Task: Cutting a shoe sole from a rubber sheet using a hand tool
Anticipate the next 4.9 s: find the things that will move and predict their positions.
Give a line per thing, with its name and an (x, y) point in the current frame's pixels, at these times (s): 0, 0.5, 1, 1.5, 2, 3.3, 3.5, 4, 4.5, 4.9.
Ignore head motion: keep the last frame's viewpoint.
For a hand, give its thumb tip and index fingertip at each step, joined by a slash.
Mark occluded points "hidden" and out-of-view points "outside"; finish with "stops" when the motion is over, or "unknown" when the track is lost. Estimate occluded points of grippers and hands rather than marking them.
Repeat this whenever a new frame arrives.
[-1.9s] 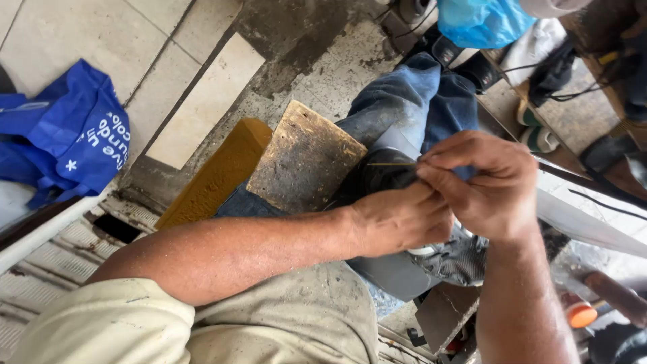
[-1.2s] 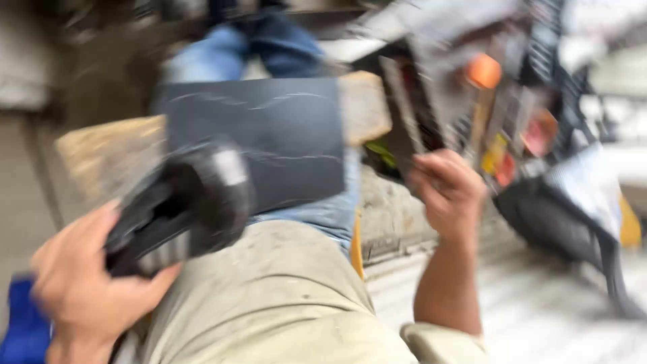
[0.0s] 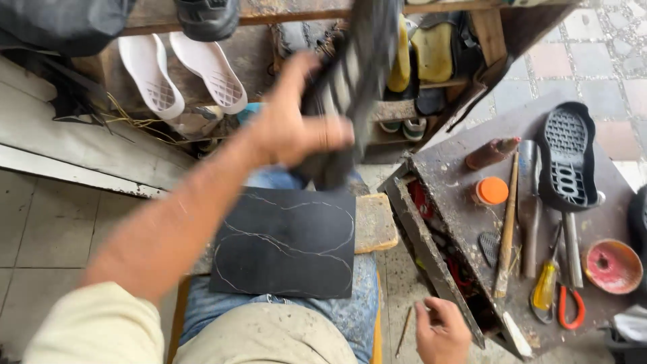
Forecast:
scissors with an orange-red handle: (564, 298) (564, 298) (564, 298) (564, 298) (564, 298) (546, 336) outside (375, 290) (377, 272) (369, 263)
thin yellowish marking pen: (427, 308) (461, 307) hidden hidden hidden hidden hidden hidden hidden hidden
right hand: (417, 299)/(424, 298) (452, 300)/(457, 300) (512, 284)/(522, 281) outside (542, 309)/(548, 306) (550, 363)/(554, 354) outside (361, 297)/(372, 282) (351, 283)/(370, 268) (348, 270)/(367, 255)

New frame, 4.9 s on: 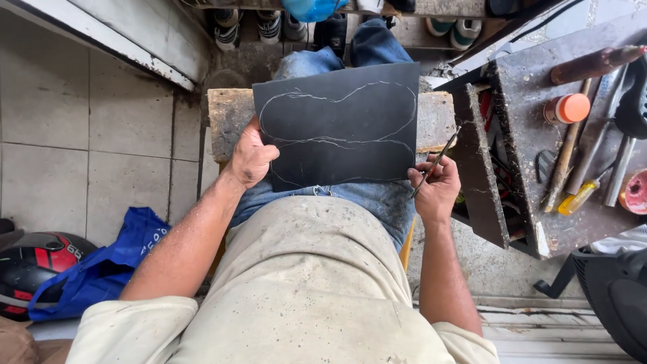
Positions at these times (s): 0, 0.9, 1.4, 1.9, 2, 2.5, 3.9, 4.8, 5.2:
scissors with an orange-red handle: (435, 164) (420, 170) (425, 167) (423, 168) (424, 167) (425, 167) (426, 164) (423, 165) (406, 185)
left hand: (276, 153)/(286, 118) (271, 145)/(277, 104) (251, 119)/(279, 102) (244, 116)/(271, 100) (246, 117)/(272, 100) (253, 121)/(278, 97) (259, 125)/(277, 98) (277, 137)/(279, 100) (274, 139)/(279, 98)
right hand: (409, 169)/(432, 156) (399, 179)/(417, 163) (399, 180)/(419, 162) (399, 178)/(420, 159) (399, 178)/(420, 159) (400, 179)/(420, 159) (400, 179)/(420, 159) (399, 179)/(418, 159) (391, 193)/(405, 175)

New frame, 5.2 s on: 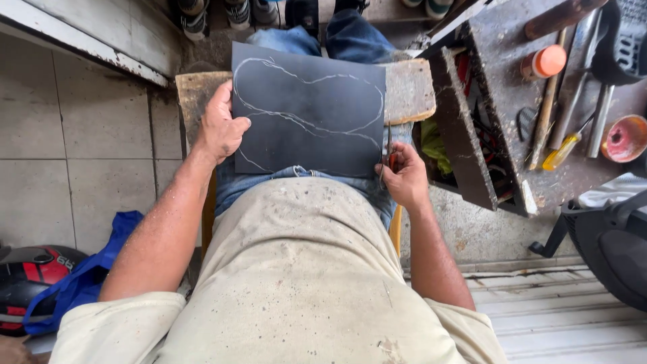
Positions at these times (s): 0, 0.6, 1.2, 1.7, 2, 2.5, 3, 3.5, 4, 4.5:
black rubber sheet with sole outlines: (309, 111) (312, 109) (310, 97) (301, 73) (281, 96) (268, 109) (264, 115) (304, 100) (288, 74) (289, 80)
scissors with an orange-red handle: (389, 157) (393, 131) (400, 132) (432, 110) (408, 116) (368, 147) (352, 144) (403, 119) (354, 169) (353, 173)
left hand: (248, 121)/(248, 76) (240, 130)/(236, 71) (234, 128)/(238, 63) (171, 94)/(195, 32) (159, 116)/(241, 80) (263, 143)/(256, 129) (269, 159)/(267, 143) (315, 150)/(306, 132) (292, 143)/(285, 122) (299, 146)/(288, 129)
right hand: (376, 167)/(388, 147) (379, 135)/(392, 121) (385, 137)/(403, 121) (395, 127)/(421, 107) (378, 128)/(399, 109) (348, 153)/(362, 135) (330, 151)/(343, 137) (372, 129)/(388, 110) (348, 176)/(336, 173) (342, 181)/(339, 187)

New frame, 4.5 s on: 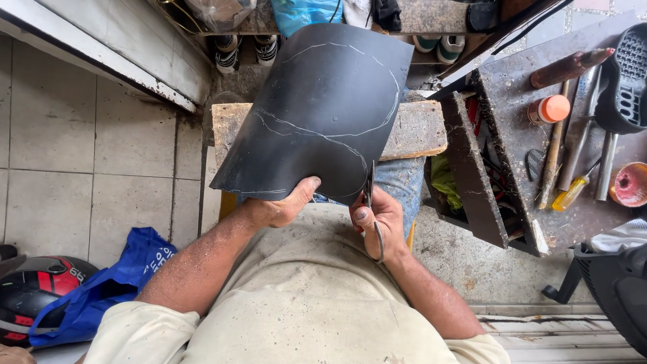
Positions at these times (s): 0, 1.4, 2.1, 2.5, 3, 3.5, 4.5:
black rubber sheet with sole outlines: (319, 116) (325, 130) (321, 141) (321, 147) (328, 154) (322, 147) (333, 151)
scissors with an orange-red handle: (369, 200) (367, 205) (364, 206) (362, 207) (359, 208) (370, 211) (366, 224)
left hand: (323, 173)/(315, 158) (315, 187)/(307, 174) (306, 195)/(305, 177) (300, 189)/(301, 174) (303, 206)/(305, 190) (313, 181)/(311, 164) (318, 203)/(326, 188)
right hand: (359, 208)/(355, 213) (356, 214)/(357, 198) (351, 215)/(346, 177) (352, 215)/(343, 180) (338, 221)/(332, 185) (358, 230)/(365, 216) (356, 230)/(356, 225)

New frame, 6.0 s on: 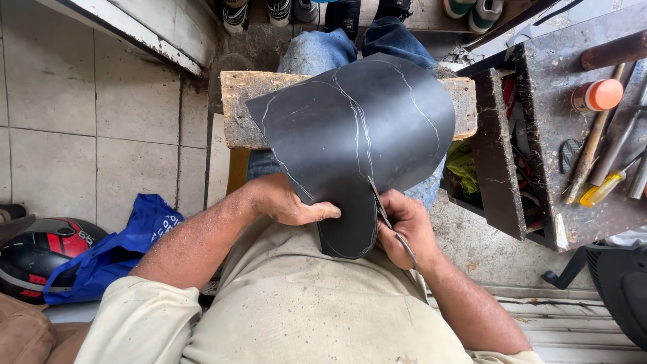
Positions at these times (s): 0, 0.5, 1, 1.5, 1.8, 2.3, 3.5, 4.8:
black rubber sheet with sole outlines: (354, 140) (361, 148) (352, 115) (344, 110) (351, 111) (363, 113) (374, 119) (375, 138)
scissors with an orange-red handle: (383, 212) (384, 219) (388, 220) (384, 208) (385, 203) (389, 206) (388, 194) (409, 172)
left hand: (334, 208)/(343, 201) (339, 207)/(347, 190) (331, 187)/(346, 170) (337, 198)/(347, 182) (342, 198)/(355, 178) (321, 177)/(329, 146) (335, 153)/(336, 134) (351, 168)/(354, 141)
right hand: (365, 215)/(370, 216) (365, 218)/(372, 216) (363, 213)/(374, 214) (359, 206)/(373, 207) (360, 202)/(375, 201) (370, 204)/(386, 201) (371, 200)/(393, 179) (388, 165)/(414, 160)

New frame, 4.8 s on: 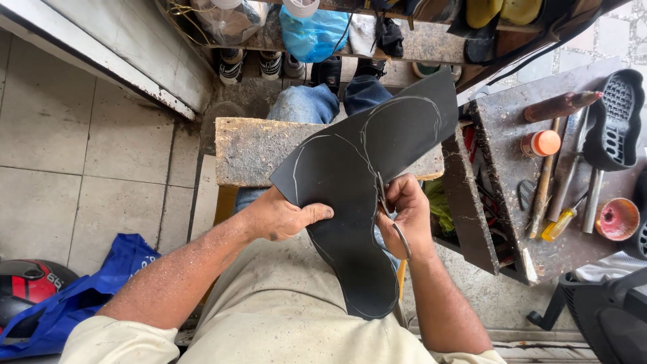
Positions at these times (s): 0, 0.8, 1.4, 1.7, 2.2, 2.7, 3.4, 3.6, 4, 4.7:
black rubber sheet with sole outlines: (354, 177) (354, 182) (355, 181) (353, 183) (357, 193) (358, 195) (364, 196) (367, 195) (369, 199) (372, 203)
scissors with an orange-red handle: (385, 207) (396, 194) (392, 190) (394, 190) (399, 190) (405, 183) (416, 182) (420, 180) (428, 185) (442, 191)
left hand: (332, 203)/(336, 180) (342, 193)/(346, 168) (340, 198)/(342, 171) (342, 195)/(344, 171) (343, 201)/(350, 171) (346, 201)/(356, 170) (350, 203)/(365, 170) (354, 203)/(368, 172) (370, 183)/(379, 127) (374, 167)/(405, 120)
right hand: (366, 201)/(389, 197) (373, 192)/(396, 183) (371, 190)/(391, 178) (374, 186)/(393, 178) (373, 189)/(394, 172) (379, 189)/(397, 174) (386, 179)/(404, 175) (386, 180)/(405, 171) (401, 175)/(419, 182) (409, 183)/(426, 179)

